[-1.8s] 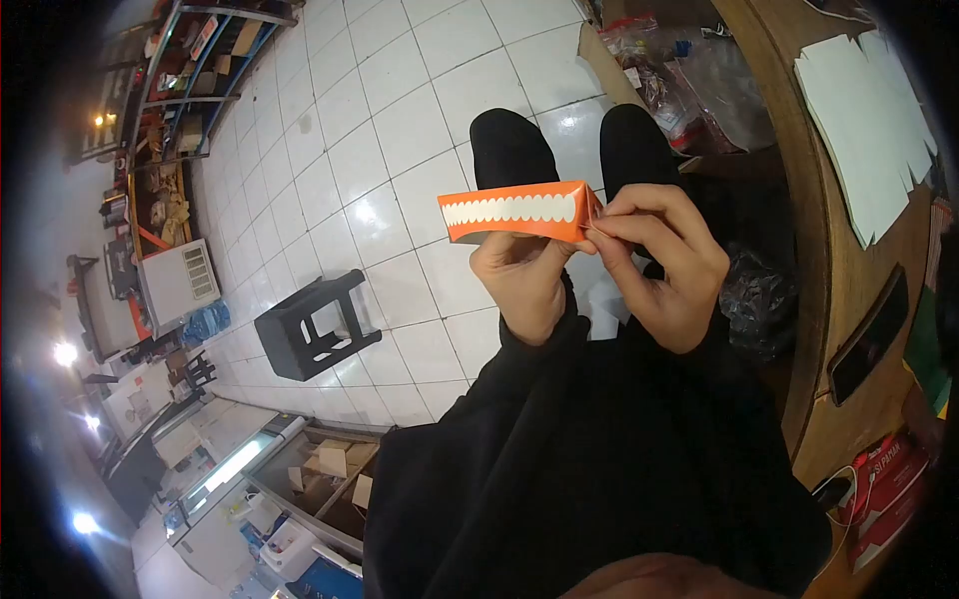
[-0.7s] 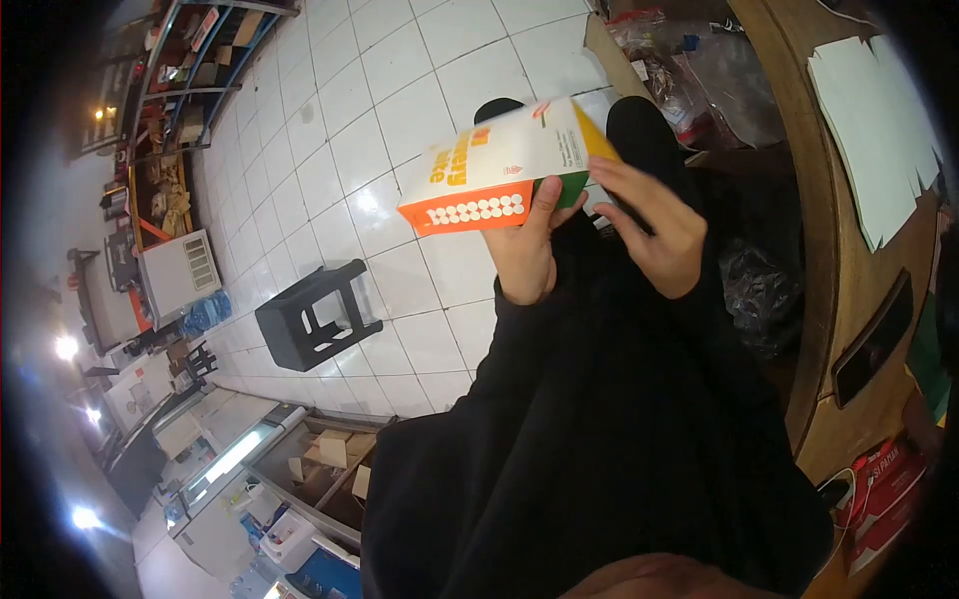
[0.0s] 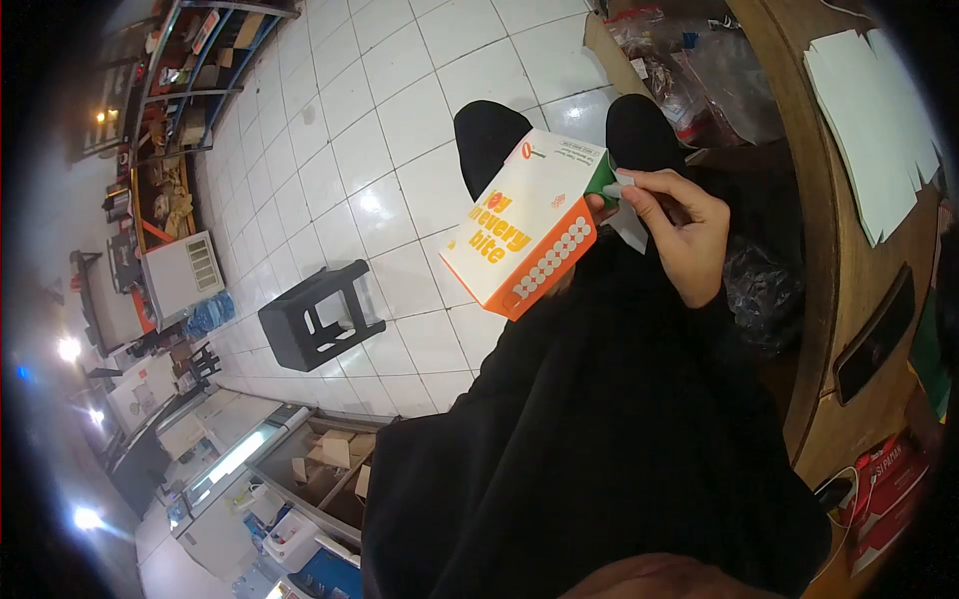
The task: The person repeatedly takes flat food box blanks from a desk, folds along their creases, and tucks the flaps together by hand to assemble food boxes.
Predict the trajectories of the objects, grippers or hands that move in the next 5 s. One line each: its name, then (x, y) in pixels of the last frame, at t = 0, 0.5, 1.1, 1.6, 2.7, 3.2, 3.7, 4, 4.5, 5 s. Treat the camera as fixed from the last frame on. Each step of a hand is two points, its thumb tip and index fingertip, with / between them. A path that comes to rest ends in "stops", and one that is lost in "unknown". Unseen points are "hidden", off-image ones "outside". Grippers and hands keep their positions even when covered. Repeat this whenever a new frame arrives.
orange, white and green paper food box: (524, 222) (510, 210) (512, 200) (503, 191) (488, 229) (487, 230) (463, 227) (512, 187) (606, 261) (635, 186)
left hand: (591, 192)/(568, 164) (574, 208)/(555, 178) (560, 188)/(550, 170) (552, 189)/(524, 161) (532, 224)/(536, 230) (541, 236)/(544, 234) (534, 233)/(522, 220) (562, 249)/(557, 234) (560, 152)/(549, 157) (596, 177)/(603, 155)
right hand: (629, 192)/(625, 174) (598, 196)/(599, 182) (597, 191)/(597, 164) (584, 197)/(580, 155) (557, 208)/(561, 203) (556, 228)/(556, 219) (548, 250)/(541, 230) (562, 197)/(566, 147) (638, 134)/(620, 144) (695, 148)/(685, 128)

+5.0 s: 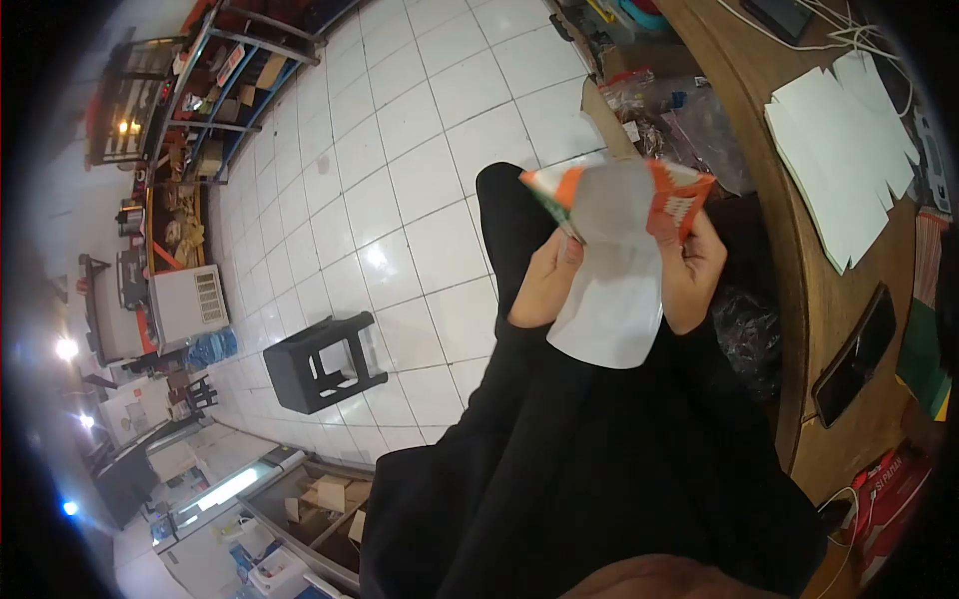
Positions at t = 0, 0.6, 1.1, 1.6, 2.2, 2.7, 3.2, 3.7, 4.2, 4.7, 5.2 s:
orange, white and green paper food box: (614, 247) (735, 270) hidden hidden hidden hidden hidden hidden hidden hidden hidden
orange, white and green paper food box: (842, 153) (842, 153) (842, 153) (842, 153) (842, 153) (844, 153) (893, 189) (650, 258) (551, 223) (573, 200) (552, 224)
left hand: (580, 240)/(588, 221) (713, 260)/(694, 205) (773, 375)/(805, 323) (772, 330)/(790, 292) (694, 301)/(715, 261) (648, 282)/(664, 245) (687, 356)/(697, 356) (609, 288)/(606, 282) (526, 232)/(520, 244) (585, 261)/(582, 262) (585, 255)/(555, 217)
right hand: (660, 211)/(654, 195) (789, 348)/(749, 237) unknown

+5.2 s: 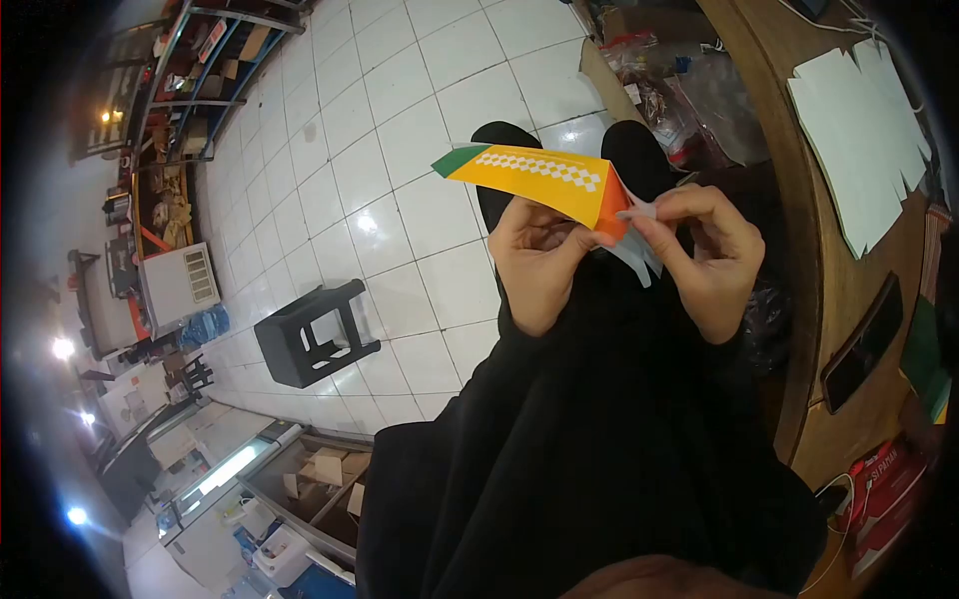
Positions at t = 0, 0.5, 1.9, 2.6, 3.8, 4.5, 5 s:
orange, white and green paper food box: (554, 184) (549, 179) (536, 199) (564, 130) (540, 165) (528, 177) (487, 204)
left hand: (596, 219)/(562, 175) (595, 230)/(576, 200) (591, 246)/(563, 201) (642, 229)/(634, 152) (610, 210)/(590, 180) (569, 252)/(562, 230) (559, 233)/(555, 228)
right hand: (642, 224)/(652, 213) (632, 230)/(638, 216) (611, 244)/(615, 232) (669, 168)/(659, 126) (629, 200)/(622, 185) (579, 194)/(572, 180) (576, 219)/(576, 212)

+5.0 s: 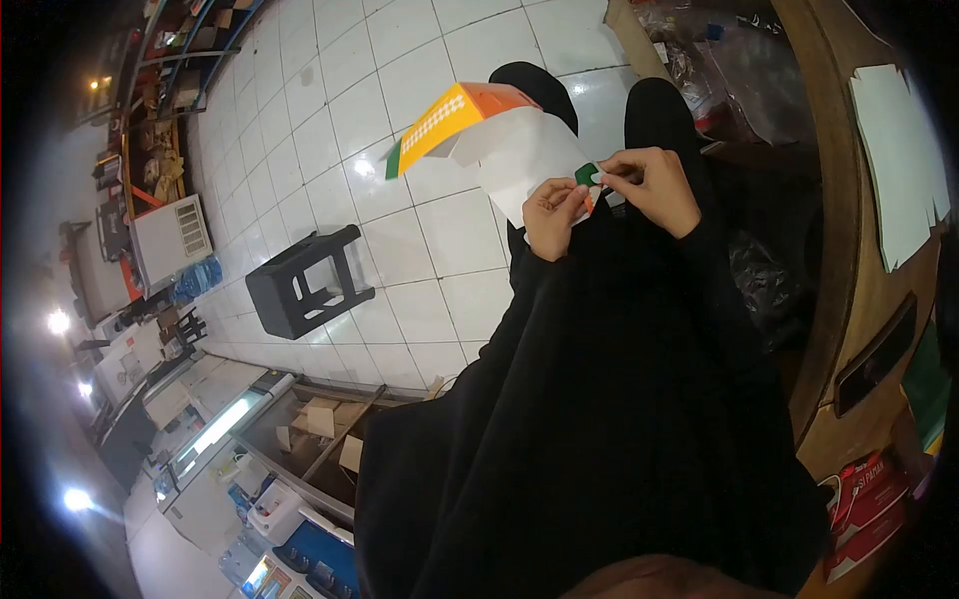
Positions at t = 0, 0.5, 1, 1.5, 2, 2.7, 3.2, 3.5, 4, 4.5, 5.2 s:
orange, white and green paper food box: (502, 150) (491, 156) (527, 111) (608, 146) (599, 147) (611, 152) (611, 144) (604, 150) (599, 164) (582, 170) (588, 142)
left hand: (581, 188)/(577, 183) (588, 200)/(571, 177) (561, 189)/(560, 183) (582, 167)/(571, 156) (598, 199)/(579, 194) (604, 226)/(584, 222) (607, 196)/(602, 184) (642, 204)/(629, 186) (650, 219)/(634, 182) (634, 209)/(609, 209) (617, 186)/(619, 165)
right hand: (604, 175)/(604, 167) (590, 196)/(588, 181) (591, 165)/(611, 93) (664, 188)/(668, 175) (671, 192)/(674, 176) (672, 225)/(681, 208) (687, 222)/(694, 204) (674, 198)/(683, 178) (680, 206)/(695, 191) (661, 197)/(675, 184) (641, 193)/(655, 180)

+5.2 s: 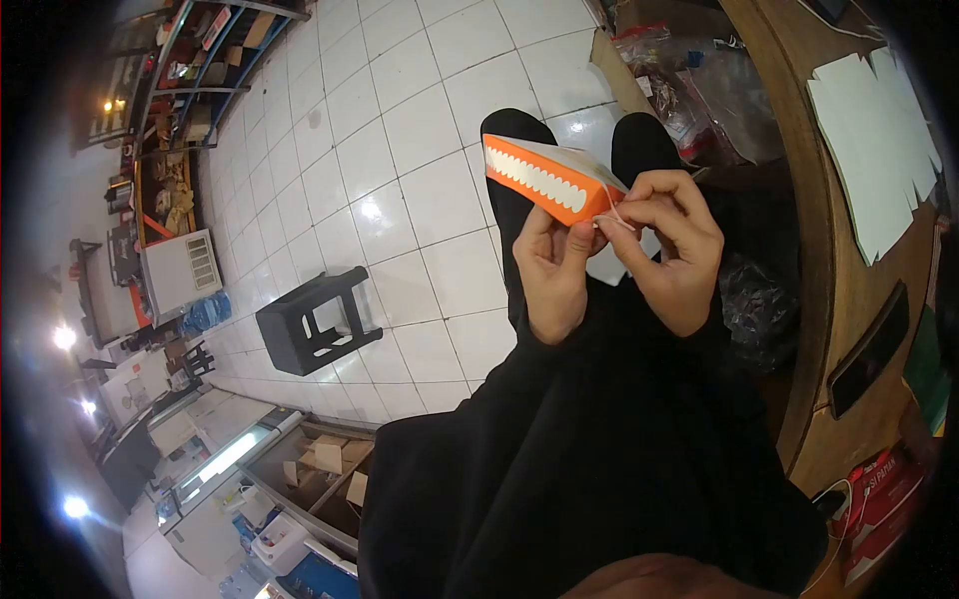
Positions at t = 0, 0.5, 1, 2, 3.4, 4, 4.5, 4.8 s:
orange, white and green paper food box: (557, 183) (548, 184) (517, 163) (544, 197) (588, 167) (572, 191) (551, 228) (535, 241)
left hand: (586, 219)/(588, 201) (595, 234)/(580, 230) (467, 205)/(474, 202) (596, 203)/(566, 186) (610, 259)/(626, 240) (585, 246)/(586, 238) (575, 225)/(554, 217) (564, 237)/(553, 224)
right hand: (606, 223)/(617, 211) (612, 228)/(618, 213) (595, 217)/(600, 154) (653, 211)/(656, 183) (650, 184)/(671, 128) (619, 218)/(614, 204) (590, 226)/(594, 215) (586, 232)/(587, 224)

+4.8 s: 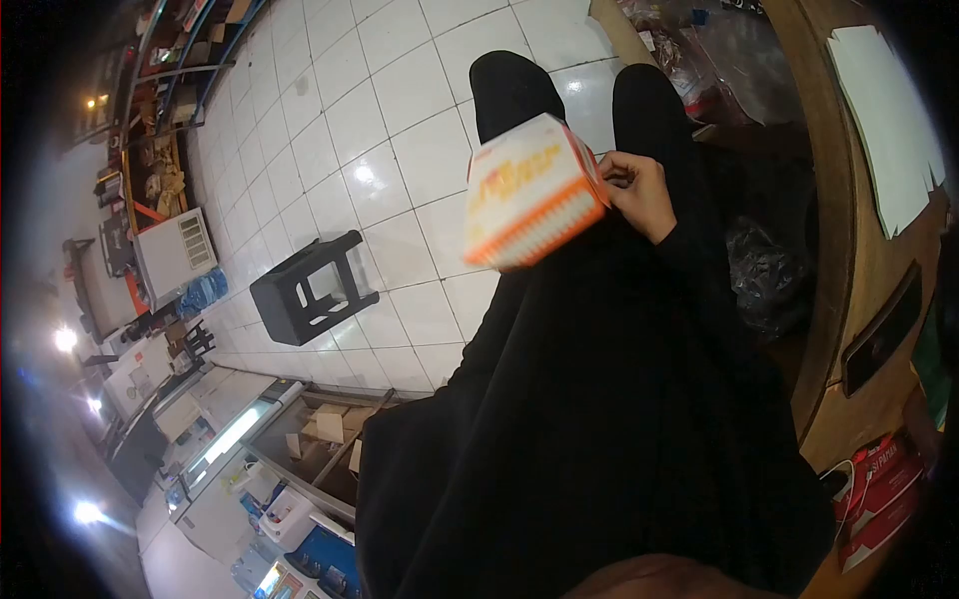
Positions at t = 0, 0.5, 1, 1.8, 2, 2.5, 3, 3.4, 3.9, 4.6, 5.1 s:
orange, white and green paper food box: (532, 192) (484, 154) (634, 254) (699, 96) (788, 188) hidden hidden hidden hidden hidden hidden
flat food box blank with white back: (886, 127) (886, 127) (886, 127) (886, 127) (886, 127) (886, 127) (886, 127) (886, 127) (879, 119) hidden (699, 167)
left hand: (563, 189)/(552, 175) (565, 187)/(550, 169) (540, 151)/(556, 102) (618, 89)/(605, 61) (684, 129)/(719, 137) (838, 178)/(839, 159) (797, 175)/(809, 170) (750, 148)/(767, 141) (693, 152)/(712, 126) (681, 172)/(692, 143) (691, 211)/(705, 201)
right hand: (588, 182)/(589, 174) (568, 198)/(561, 163) (666, 141)/(649, 110) (728, 124)/(697, 95) (753, 228)/(711, 162) unknown

